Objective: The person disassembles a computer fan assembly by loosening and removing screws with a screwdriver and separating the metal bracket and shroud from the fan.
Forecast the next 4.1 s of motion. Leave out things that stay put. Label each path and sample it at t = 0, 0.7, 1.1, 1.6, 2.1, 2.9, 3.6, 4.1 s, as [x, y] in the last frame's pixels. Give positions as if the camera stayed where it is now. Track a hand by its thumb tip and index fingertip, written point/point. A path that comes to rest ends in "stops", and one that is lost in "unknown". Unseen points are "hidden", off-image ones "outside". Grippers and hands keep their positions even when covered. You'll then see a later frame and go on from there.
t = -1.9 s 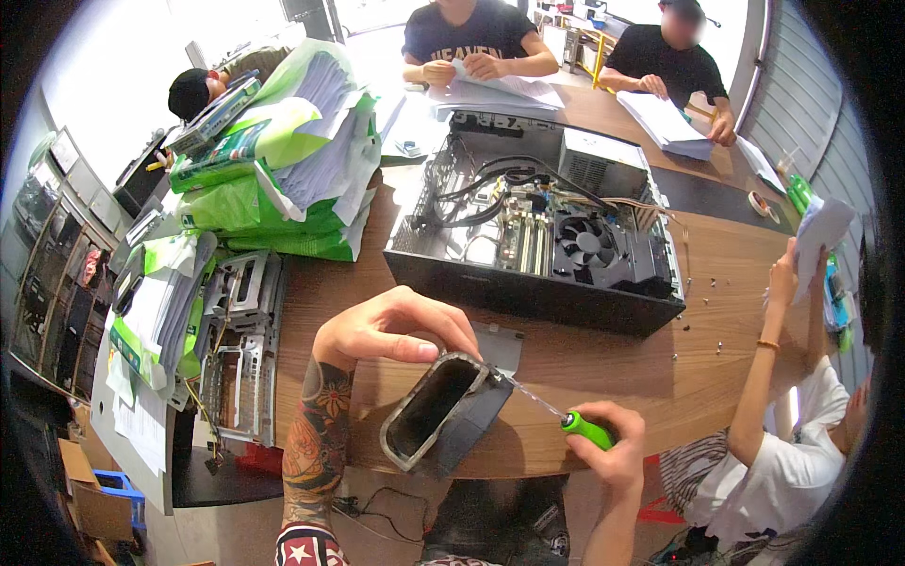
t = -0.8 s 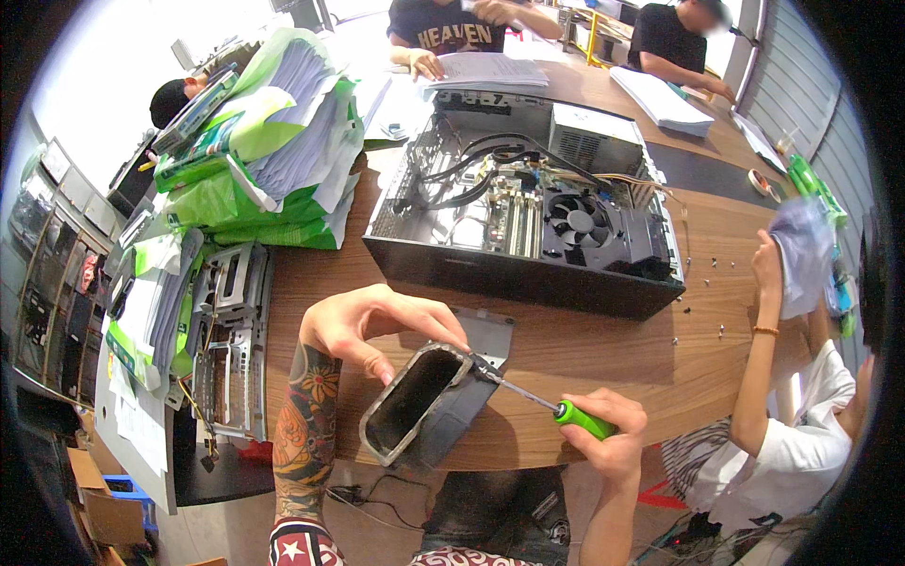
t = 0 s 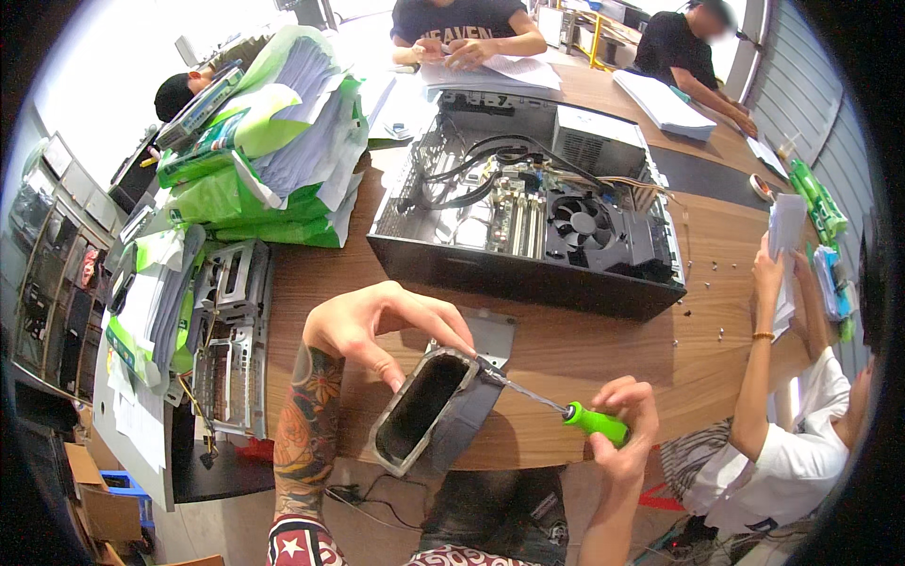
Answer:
green-handled screwdriver: [573, 413] [596, 401] [590, 400] [580, 400] [583, 399] [580, 396] [576, 401] [621, 422]
black blower fan with shroud: [434, 410] [447, 416] [443, 419] [436, 421] [450, 428] [445, 425] [468, 444] [473, 490]
left hand: [393, 401]/[462, 356] [404, 407]/[474, 357] [402, 405]/[469, 356] [396, 399]/[452, 355] [404, 417]/[481, 359] [400, 401]/[482, 363] [433, 401]/[486, 377] [350, 481]/[322, 445]
right hand: [590, 438]/[610, 402] [636, 422]/[645, 391] [629, 423]/[637, 391] [611, 432]/[626, 394] [619, 429]/[627, 391] [618, 424]/[623, 392] [630, 420]/[623, 397] [657, 459]/[668, 429]

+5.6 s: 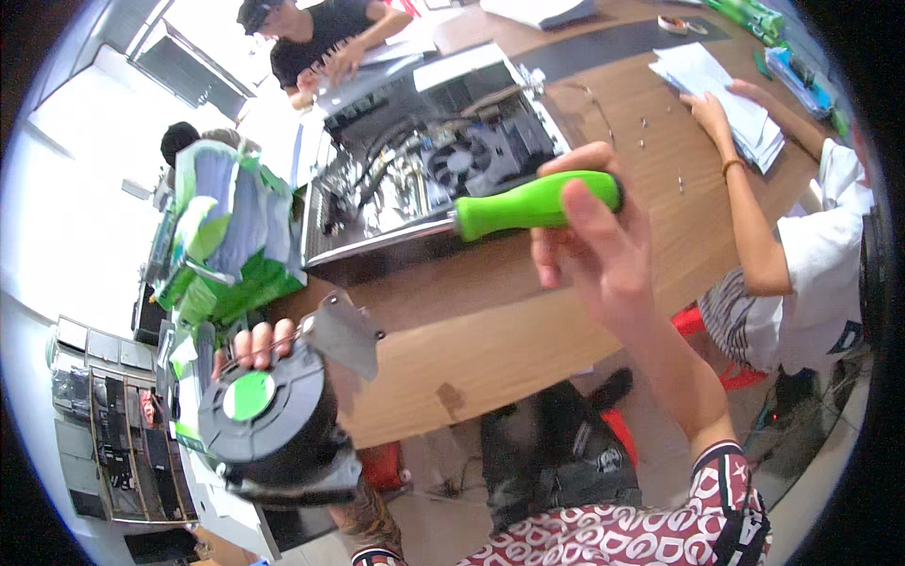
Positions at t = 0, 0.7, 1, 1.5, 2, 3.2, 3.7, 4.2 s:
green-handled screwdriver: [474, 216] [398, 249] [421, 274] [427, 287] [414, 290] [400, 296] [404, 290] [403, 305]
black blower fan with shroud: [274, 422] [316, 350] [330, 354] [339, 344] [342, 347] [345, 343] [341, 342] [337, 344]
gray metal bracket plate: [344, 334] [358, 285] [363, 285] [380, 308] stops
left hand: [214, 355]/[237, 369] [291, 280]/[316, 302] [307, 286]/[338, 310] [321, 290]/[348, 306] [320, 297]/[343, 307] stops
right hand: [576, 184]/[555, 174] [434, 203]/[432, 198] [451, 218]/[445, 210] [450, 230]/[453, 221] [442, 236]/[440, 228] [436, 240]/[433, 234] [431, 229]/[432, 228] [438, 261]/[431, 241]

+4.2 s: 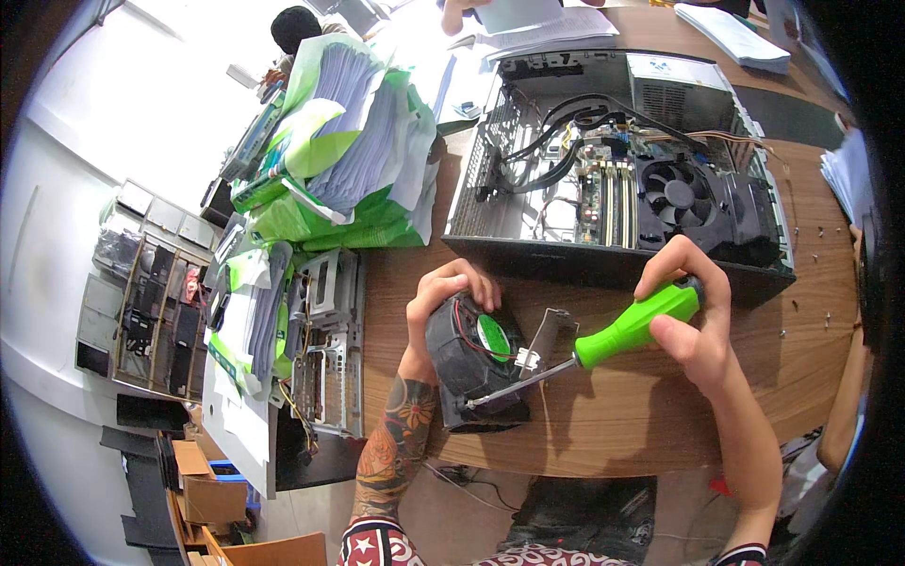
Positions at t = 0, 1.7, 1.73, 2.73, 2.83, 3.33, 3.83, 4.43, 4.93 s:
green-handled screwdriver: [585, 354] [572, 363] [573, 362] [593, 368] [593, 371] [588, 366] [577, 358] [576, 372] [587, 371]
right hand: [653, 324]/[647, 289] [609, 352]/[636, 312] [610, 352]/[637, 310] [604, 325]/[634, 344] [603, 330]/[635, 348] [598, 344]/[622, 338] [611, 356]/[590, 336] [594, 373]/[584, 349] [608, 367]/[606, 349]

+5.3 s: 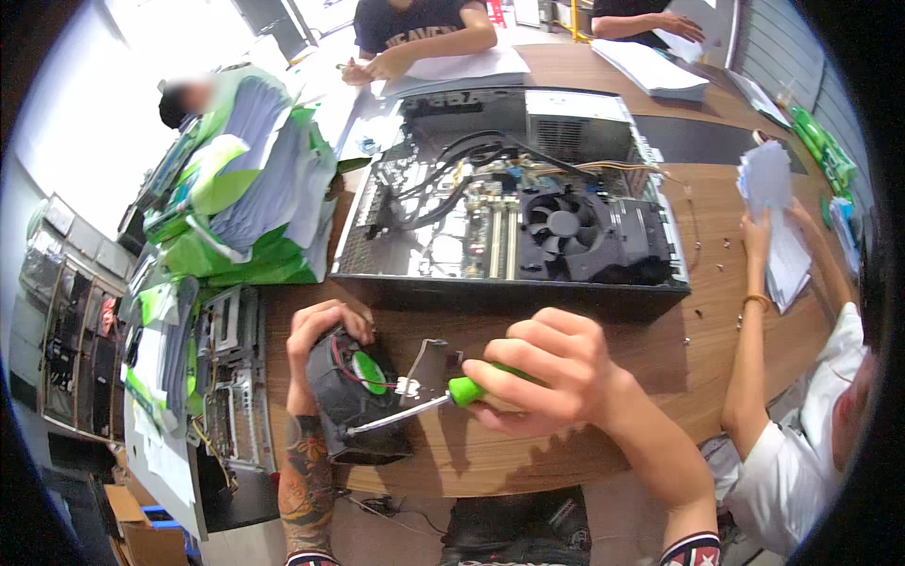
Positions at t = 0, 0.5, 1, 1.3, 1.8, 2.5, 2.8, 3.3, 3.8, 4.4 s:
green-handled screwdriver: [460, 392] [437, 385] [432, 389] [437, 390] [443, 391] [449, 379] [446, 383] [435, 388] [456, 390] [452, 395]
black blower fan with shroud: [356, 398] [332, 375] [334, 364] [334, 364] [327, 373] [335, 378] [334, 380] [334, 401] [354, 399] [352, 399]
left hand: [328, 310]/[354, 337] [318, 295]/[336, 316] [323, 290]/[340, 313] [321, 291]/[339, 316] [302, 297]/[322, 321] [317, 299]/[328, 322] [312, 297]/[330, 323] [314, 305]/[333, 330] [327, 309]/[348, 333] [328, 307]/[347, 332]
right hand: [476, 393]/[477, 370] [459, 404]/[472, 369] [447, 412]/[450, 368] [449, 412]/[467, 375] [476, 404]/[477, 375] [482, 389]/[472, 358] [477, 384]/[452, 341] [460, 363]/[461, 345] [476, 384]/[476, 347] [473, 398]/[484, 366]

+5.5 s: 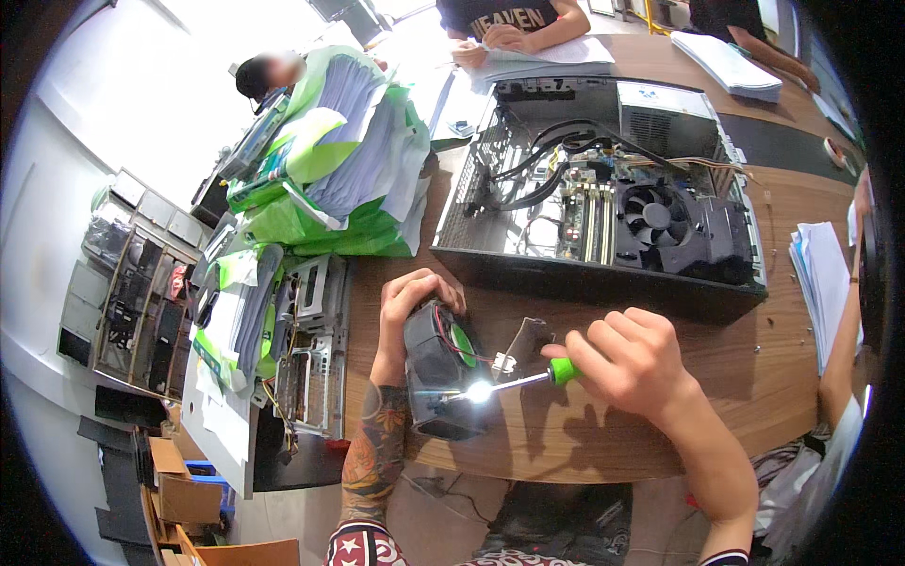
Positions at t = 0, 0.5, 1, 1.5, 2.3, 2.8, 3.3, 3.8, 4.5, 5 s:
green-handled screwdriver: [559, 371] [558, 381] [565, 376] [565, 381] [569, 382] [566, 382] [564, 389] [567, 389] [606, 366] [607, 353]
black blower fan with shroud: [445, 371] [446, 375] [448, 374] [449, 377] [449, 377] [449, 378] [448, 379] [451, 379] [488, 364] [487, 364]
right hand: [560, 351]/[586, 350] [561, 361]/[590, 369] [569, 340]/[605, 363] [568, 348]/[603, 371] [579, 340]/[610, 372] [572, 350]/[601, 372] [582, 336]/[610, 375] [570, 365]/[597, 379] [623, 376]/[637, 350] [690, 481]/[692, 479]

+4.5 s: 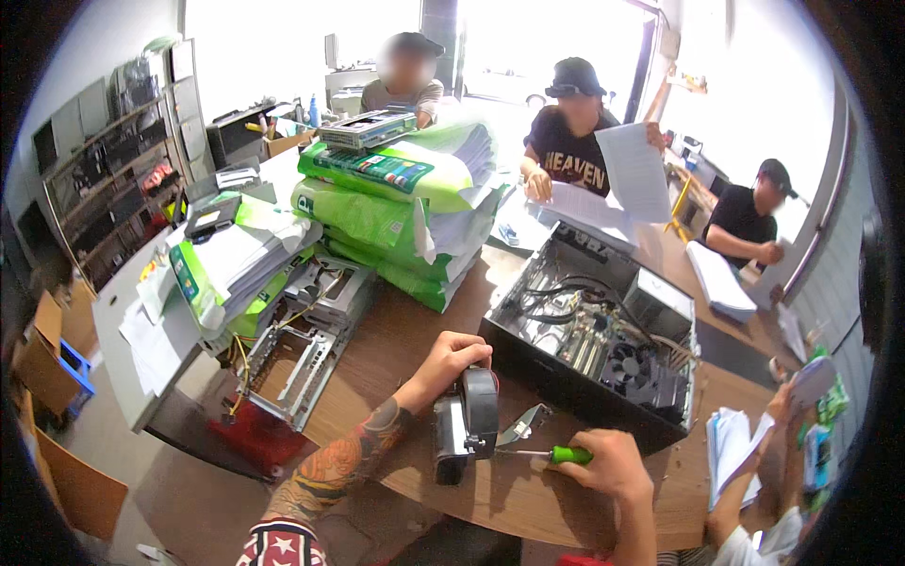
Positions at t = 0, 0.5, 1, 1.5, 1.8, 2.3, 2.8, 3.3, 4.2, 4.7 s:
black blower fan with shroud: [468, 422] [463, 423] [444, 418] [427, 416] [425, 405] [422, 414] [430, 418] [439, 423] [443, 425] [446, 426]
left hand: [486, 349]/[482, 371] [481, 348]/[478, 369] [466, 338]/[464, 360] [456, 335]/[457, 359] [449, 325]/[452, 350] [448, 326]/[449, 351] [453, 330]/[453, 358] [462, 325]/[470, 375] [473, 335]/[474, 380] [475, 337]/[474, 380]
right hand: [562, 466]/[578, 451] [589, 565]/[589, 565] [556, 530]/[556, 533] [527, 460]/[528, 465] [514, 440]/[515, 445] [518, 454]/[518, 460] [533, 468]/[532, 473] [543, 480]/[541, 484] [568, 517]/[564, 520] [607, 511]/[602, 513]

